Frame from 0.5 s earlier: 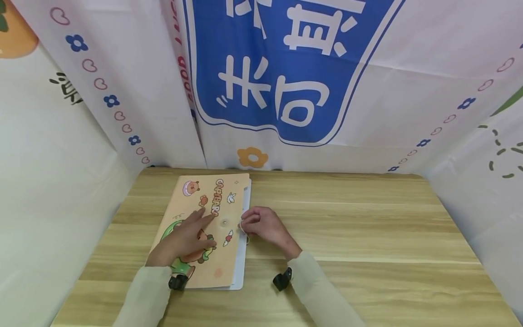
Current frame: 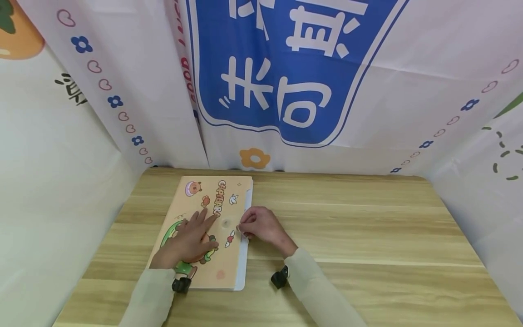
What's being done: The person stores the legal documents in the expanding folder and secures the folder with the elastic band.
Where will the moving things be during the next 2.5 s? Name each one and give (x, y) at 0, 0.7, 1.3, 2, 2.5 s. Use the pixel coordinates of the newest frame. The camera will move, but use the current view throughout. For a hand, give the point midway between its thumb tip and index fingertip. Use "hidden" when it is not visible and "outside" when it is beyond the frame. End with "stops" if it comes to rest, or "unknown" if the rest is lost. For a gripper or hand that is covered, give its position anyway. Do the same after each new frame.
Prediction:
thin elastic band loop: (242, 232) (234, 226) (231, 227) (226, 224) hidden
right hand: (233, 226) (226, 222) (223, 222) (217, 224) unknown

